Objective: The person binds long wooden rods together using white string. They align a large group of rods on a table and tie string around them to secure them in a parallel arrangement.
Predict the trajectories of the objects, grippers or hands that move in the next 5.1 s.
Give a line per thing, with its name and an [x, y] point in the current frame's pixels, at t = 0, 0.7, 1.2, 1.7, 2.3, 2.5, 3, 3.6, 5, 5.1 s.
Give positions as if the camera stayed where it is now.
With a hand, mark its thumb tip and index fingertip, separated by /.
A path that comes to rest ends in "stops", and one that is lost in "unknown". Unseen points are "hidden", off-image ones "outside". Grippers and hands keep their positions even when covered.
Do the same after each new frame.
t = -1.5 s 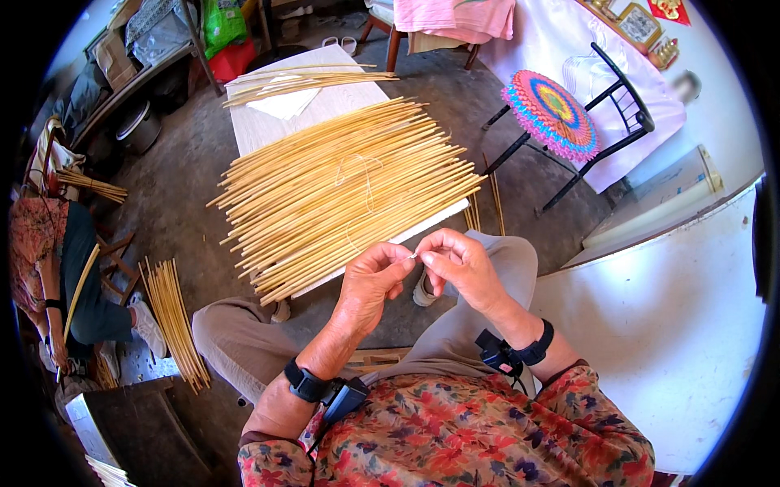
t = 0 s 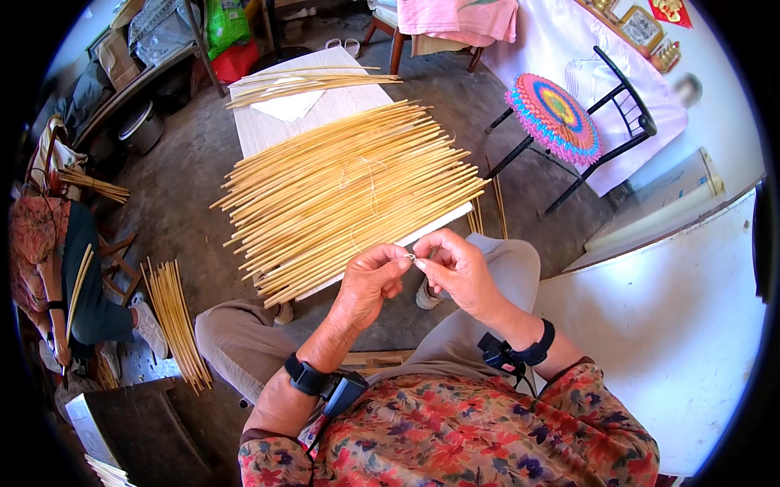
white string: [373, 201] [371, 204] [372, 207] [372, 207] [375, 206] [375, 206] [378, 206] [379, 207] [390, 210] [390, 208]
metal needle: [408, 257] [409, 262] [413, 268] [420, 268] [422, 268] [424, 271] [422, 273] [417, 272] [436, 308] [434, 307]
left hand: [405, 260]/[404, 259] [407, 265]/[408, 264] [410, 271]/[414, 267] [416, 273]/[423, 269] [420, 273]/[427, 271] [422, 276]/[430, 269] [421, 278]/[433, 273] [421, 275]/[431, 276] [421, 318]/[422, 321] [417, 321]/[419, 323]
right hand: [420, 265]/[417, 253] [420, 271]/[414, 259] [428, 266]/[423, 262] [438, 261]/[430, 259] [439, 262]/[434, 261] [441, 263]/[436, 263] [442, 261]/[439, 262] [449, 256]/[443, 256] [444, 311]/[442, 301] [442, 305]/[435, 293]

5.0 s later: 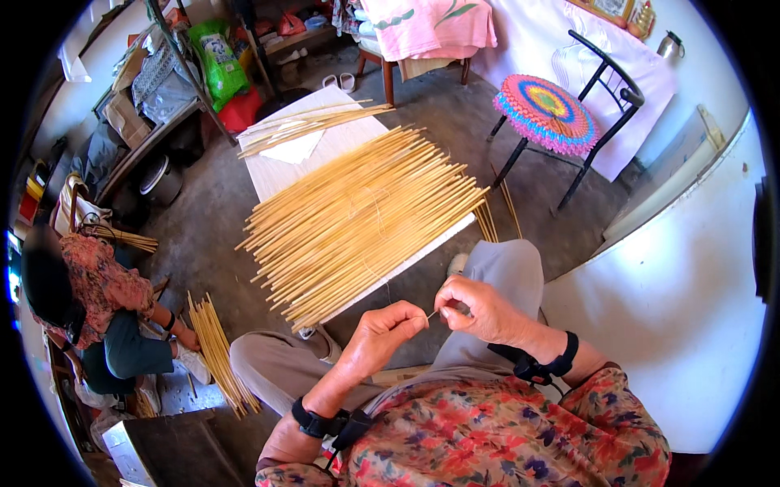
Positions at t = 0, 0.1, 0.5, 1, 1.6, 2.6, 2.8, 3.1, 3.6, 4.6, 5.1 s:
white string: [381, 231] [380, 229] [379, 232] [384, 247] [378, 217] [434, 226] [486, 208] [526, 259] [469, 311] [462, 283] [461, 299]
metal needle: [435, 313] [431, 312] [379, 203] hidden hidden [487, 137] [594, 109] hidden hidden [364, 303] hidden
left hand: [420, 323]/[423, 326] [417, 326]/[420, 328] [391, 343]/[394, 340] [373, 341]/[375, 339] [351, 313]/[348, 299] [396, 266]/[414, 268] [376, 293]/[389, 299] [385, 345]/[389, 348] [339, 328]/[337, 324] [337, 312]/[336, 308] [341, 323]/[339, 315]
right hand: [443, 315]/[440, 306] [438, 309]/[431, 299] [376, 211]/[379, 213] [362, 207]/[365, 209] [400, 196]/[404, 195] [520, 133]/[496, 127] [624, 94]/[616, 93] [713, 94]/[704, 82] [513, 185]/[499, 178] [369, 307]/[370, 309] [379, 327]/[381, 328]

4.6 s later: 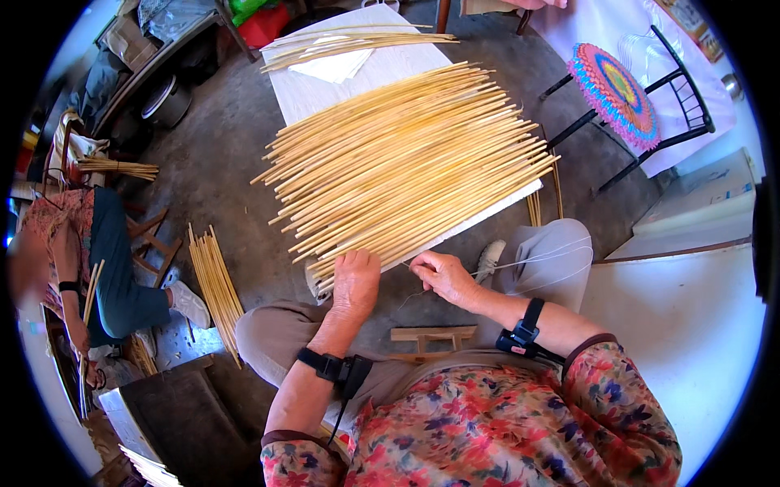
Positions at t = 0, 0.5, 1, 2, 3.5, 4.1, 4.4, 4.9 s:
white string: [524, 262] [516, 277] [539, 307] [530, 324] [514, 319] [520, 321] stops
right hand: [415, 271]/[414, 272] [420, 293]/[420, 294] [436, 376]/[436, 376] [431, 280]/[429, 280] [417, 275]/[412, 261] [414, 280]/[408, 265] stops

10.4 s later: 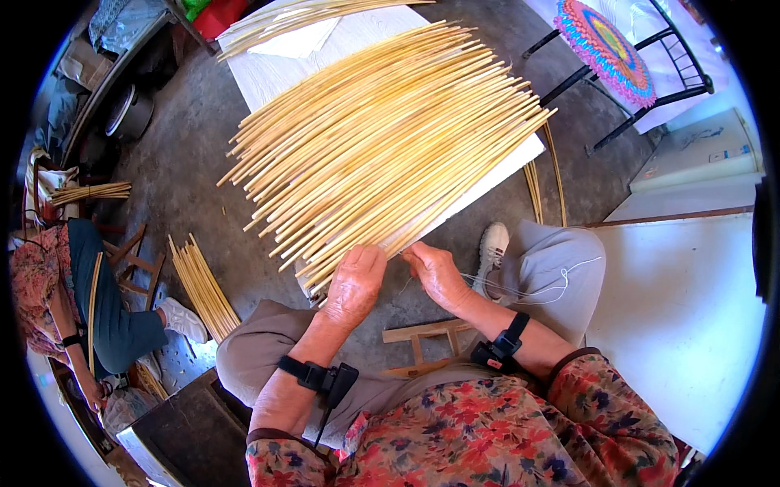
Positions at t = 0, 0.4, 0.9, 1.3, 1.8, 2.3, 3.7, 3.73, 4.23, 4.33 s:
white string: [530, 292] [531, 290] [530, 290] [531, 289] [532, 290] [526, 289] [449, 266] stops
metal needle: [400, 253] [402, 252] [396, 253] [392, 252] [390, 250] [387, 238] hidden hidden hidden hidden
left hand: [377, 271]/[381, 261] [383, 264]/[376, 256] [381, 248]/[379, 259] [379, 248]/[374, 257] [377, 248]/[371, 257] [380, 247]/[374, 255] [381, 245]/[375, 250] [380, 245]/[375, 251] [385, 243]/[383, 242] [386, 246]/[384, 242]
right hand: [407, 258]/[405, 253] [412, 257]/[407, 258] [405, 254]/[399, 256] [401, 252]/[396, 259] [395, 249]/[393, 261] [391, 232]/[391, 253] [405, 240]/[410, 229] [401, 239]/[405, 231] [384, 233]/[391, 230] [382, 234]/[390, 230]

